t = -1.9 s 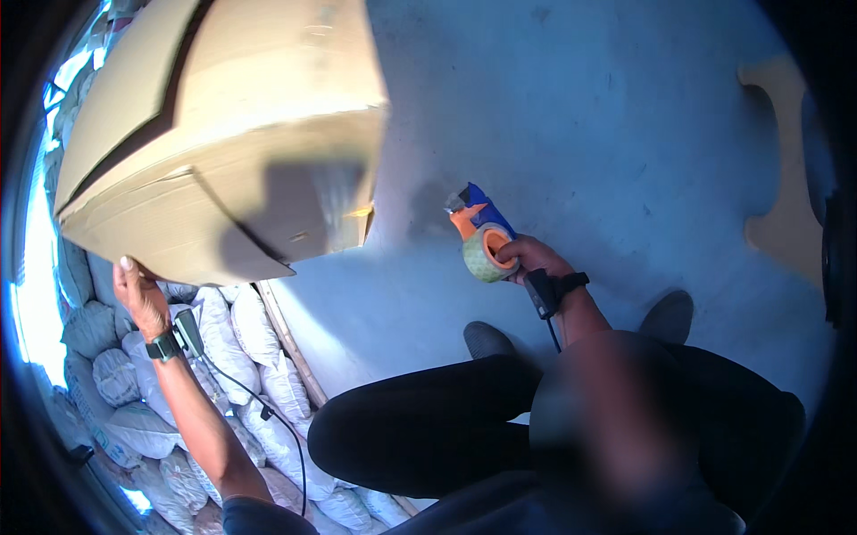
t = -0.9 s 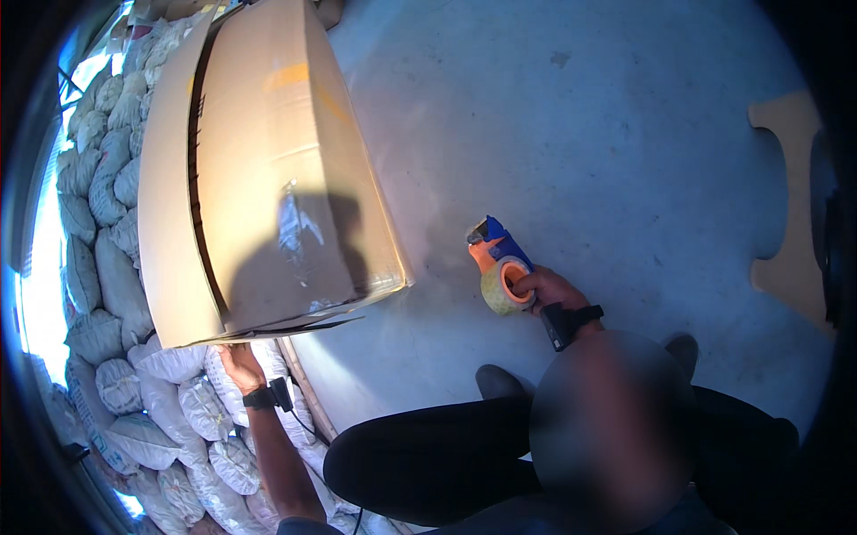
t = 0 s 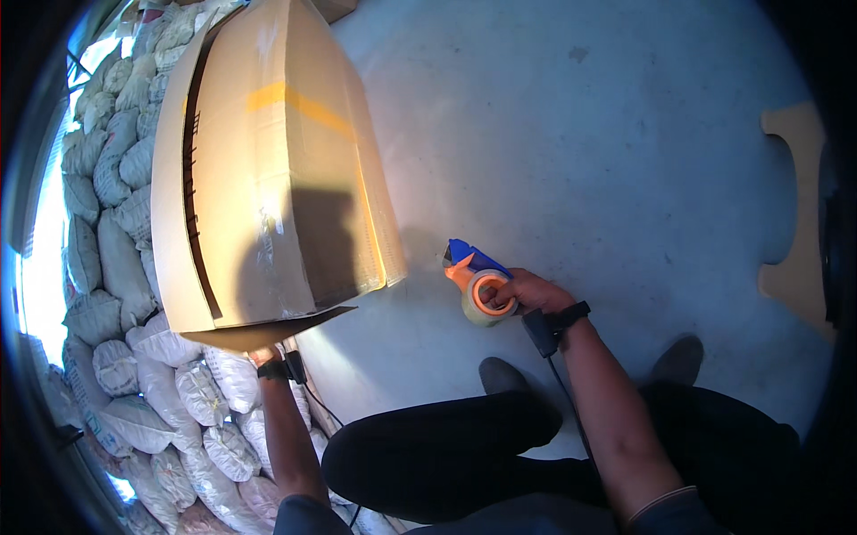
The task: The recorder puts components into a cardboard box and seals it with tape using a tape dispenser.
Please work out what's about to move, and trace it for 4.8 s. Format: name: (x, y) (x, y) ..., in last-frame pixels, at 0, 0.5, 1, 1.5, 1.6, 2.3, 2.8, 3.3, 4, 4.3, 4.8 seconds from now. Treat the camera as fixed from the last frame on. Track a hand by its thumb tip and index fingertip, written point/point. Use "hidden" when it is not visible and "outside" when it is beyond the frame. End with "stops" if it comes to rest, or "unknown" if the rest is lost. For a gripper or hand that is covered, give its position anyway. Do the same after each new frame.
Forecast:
orange and blue tape dispenser: (479, 282) (487, 281) (494, 284) (477, 251) (459, 244) (351, 236) (416, 247) (437, 256) (436, 251) (439, 255) (445, 260)
left hand: (243, 320)/(248, 307) (282, 334)/(285, 324) (446, 280)/(444, 265) (439, 245)/(436, 244) (428, 238)/(430, 237) (311, 284)/(273, 264) (275, 274)/(250, 258) (256, 280)/(235, 264) (252, 289)/(238, 281) (373, 272)/(364, 256) (402, 256)/(407, 258)
right hand: (498, 302)/(485, 292) (506, 302)/(491, 292) (511, 293)/(506, 296) (490, 261)/(474, 246) (479, 251)/(460, 228) (367, 229)/(357, 198) (426, 254)/(411, 241) (449, 264)/(433, 251) (452, 260)/(434, 249) (458, 262)/(438, 252) (456, 264)/(449, 257)

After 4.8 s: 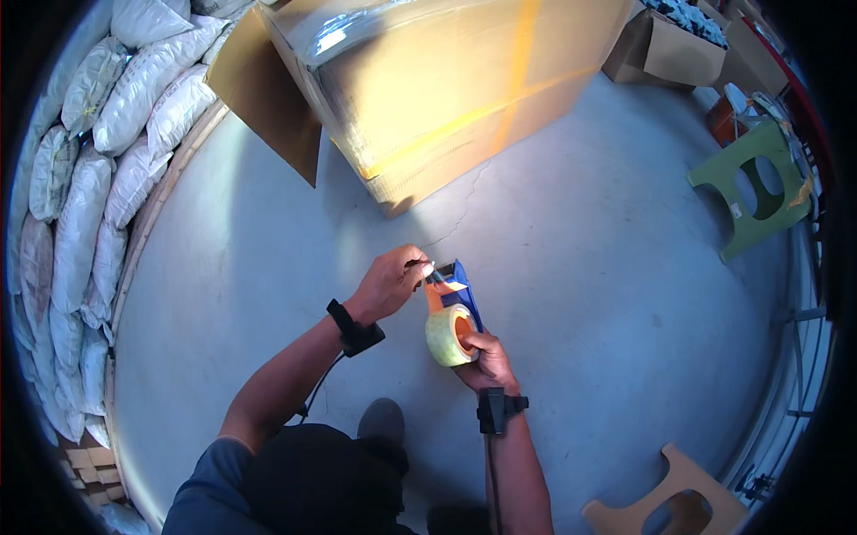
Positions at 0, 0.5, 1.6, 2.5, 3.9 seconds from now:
orange and blue tape dispenser: (451, 316) (424, 329) (438, 268) (415, 242) (444, 266)
left hand: (427, 268)/(423, 270) (402, 236)/(396, 246) (389, 227)/(390, 230) (376, 213)/(386, 217) (405, 240)/(415, 241)
right hand: (464, 336)/(450, 311) (445, 331)/(424, 323) (454, 276)/(432, 268) (441, 246)/(416, 238) (464, 269)/(439, 269)

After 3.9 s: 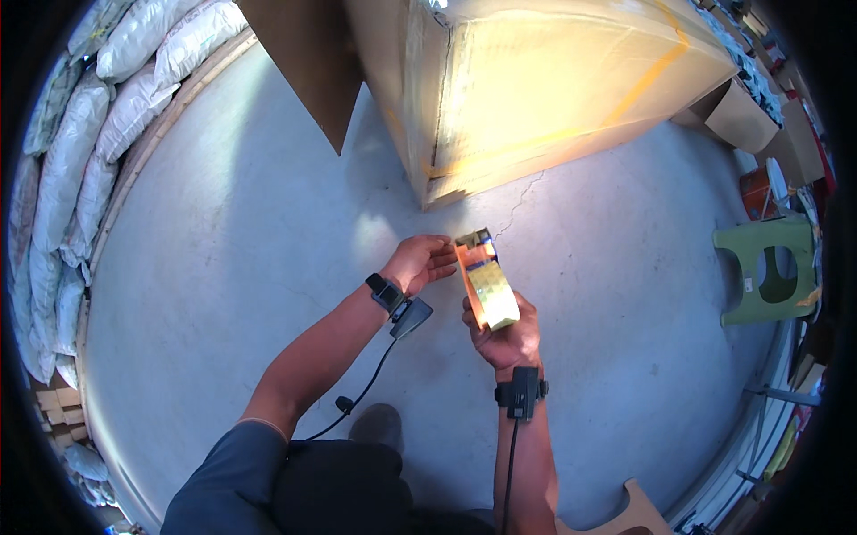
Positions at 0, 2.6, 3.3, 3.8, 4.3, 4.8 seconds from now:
orange and blue tape dispenser: (485, 281) (453, 233) (453, 231) (447, 280) (450, 230) (451, 207)
left hand: (441, 237)/(451, 239) (430, 204)/(415, 174) (442, 198)/(428, 176) (426, 197)/(418, 177) (420, 194)/(416, 175) (423, 39)/outside
right hand: (505, 289)/(478, 282) (473, 243)/(451, 234) (482, 237)/(455, 224) (475, 289)/(442, 276) (482, 242)/(443, 223) (483, 210)/(446, 197)

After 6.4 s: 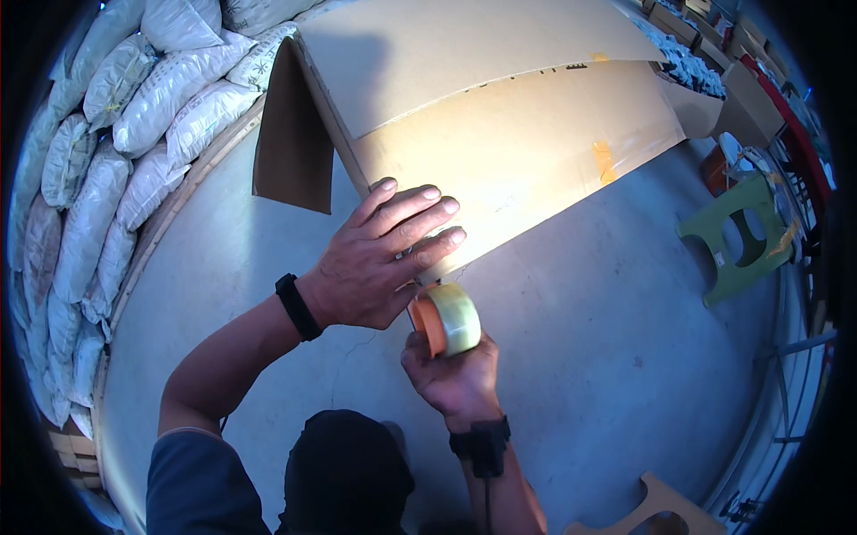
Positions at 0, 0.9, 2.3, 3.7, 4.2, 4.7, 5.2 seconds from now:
large cardboard box: (489, 120) (456, 119) (452, 159) stops
orange and blue tape dispenser: (445, 318) (497, 370) (524, 402) (468, 397) (464, 374) (462, 367) (467, 373)
left hand: (422, 276)/(461, 236) (386, 202)/(408, 139) (499, 328)/(484, 363) (402, 304)/(405, 290) (411, 268)/(405, 262) (412, 272)/(406, 270) (413, 272)/(412, 270)
right hand: (466, 320)/(436, 307) (516, 375)/(481, 372) (552, 398)/(511, 395) (492, 399)/(471, 397) (485, 377)/(464, 372) (485, 373)/(463, 369) (490, 377)/(467, 375)

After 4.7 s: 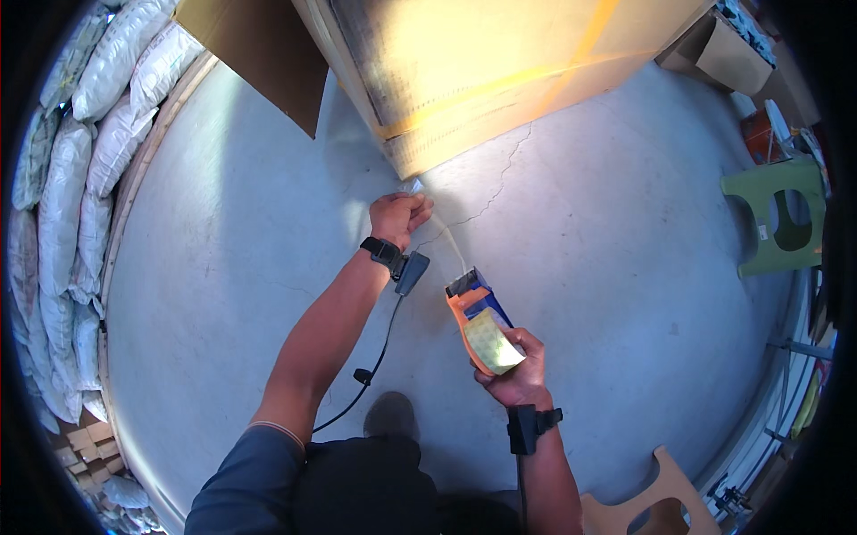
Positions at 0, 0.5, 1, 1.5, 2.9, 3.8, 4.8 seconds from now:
large cardboard box: (482, 56) (482, 56) (482, 56) (482, 56) (482, 56) (475, 5) outside
orange and blue tape dispenser: (483, 322) (489, 329) (485, 328) (499, 331) (499, 320) (473, 254) (468, 208)
left hand: (418, 198)/(411, 196) (420, 198)/(418, 196) (418, 195)/(419, 196) (418, 193)/(423, 194) (403, 178)/(410, 175) (384, 148)/(408, 167) (389, 143)/(408, 143)
right hand: (512, 331)/(484, 324) (518, 336)/(489, 332) (516, 337)/(487, 333) (528, 340)/(498, 336) (531, 332)/(499, 321) (508, 266)/(470, 262) (500, 201)/(442, 204)

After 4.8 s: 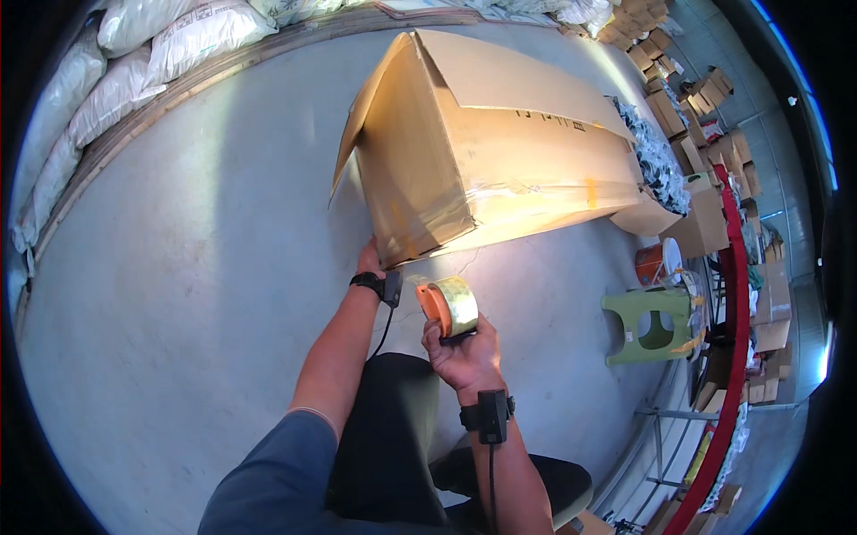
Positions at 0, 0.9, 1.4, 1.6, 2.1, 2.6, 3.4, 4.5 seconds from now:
large cardboard box: (489, 150) (485, 143) (491, 143) (486, 143) (483, 142) (477, 141) (480, 141) (532, 181)
orange and blue tape dispenser: (447, 306) (446, 283) (446, 277) (447, 279) (449, 284) (451, 288) (446, 293) (409, 304)
left hand: (370, 230)/(379, 231) (409, 273)/(423, 214) (415, 254)/(460, 207) (423, 258)/(484, 207) (404, 280)/(458, 249) (421, 267)/(458, 244) (423, 290)/(465, 263) (404, 286)/(428, 279)
right hand: (466, 306)/(432, 301) (464, 285)/(436, 280) (464, 277)/(438, 271) (464, 279)/(438, 274) (465, 285)/(438, 282) (470, 285)/(437, 284) (466, 289)/(440, 286) (431, 301)/(408, 289)

